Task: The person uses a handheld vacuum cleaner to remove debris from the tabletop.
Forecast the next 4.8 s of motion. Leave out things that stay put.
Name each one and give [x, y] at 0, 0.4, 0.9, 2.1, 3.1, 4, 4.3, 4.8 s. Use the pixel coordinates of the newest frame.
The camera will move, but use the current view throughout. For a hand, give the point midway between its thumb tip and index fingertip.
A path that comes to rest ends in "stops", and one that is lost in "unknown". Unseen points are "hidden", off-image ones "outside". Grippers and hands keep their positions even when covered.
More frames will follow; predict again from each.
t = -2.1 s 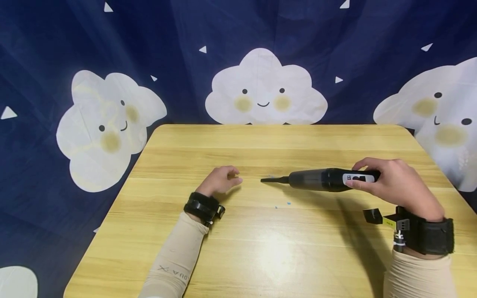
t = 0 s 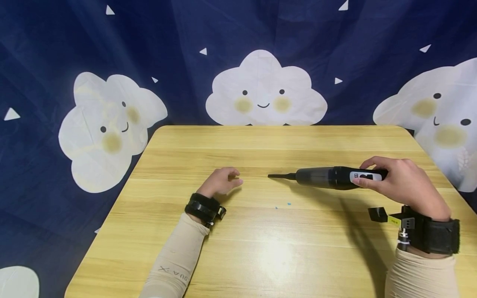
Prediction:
black handheld vacuum cleaner: [334, 178] [338, 179] [345, 177] [351, 193] [348, 187] [371, 195] stops
right hand: [359, 177] [361, 179] [370, 175] [379, 180] [378, 176] [406, 183] stops

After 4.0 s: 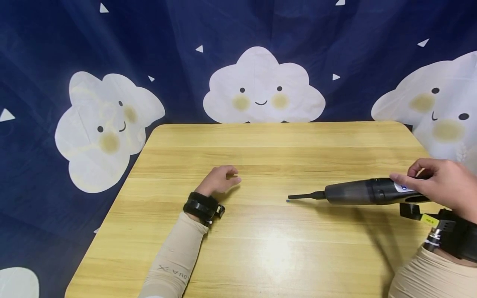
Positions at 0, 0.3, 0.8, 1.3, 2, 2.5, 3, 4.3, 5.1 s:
black handheld vacuum cleaner: [369, 191] [372, 194] [368, 194] [365, 193] [362, 175] [338, 140] [322, 147] [308, 154] [299, 162]
right hand: [403, 180] [405, 182] [402, 182] [398, 182] [394, 167] [367, 152] [337, 149] [310, 166] [297, 184]

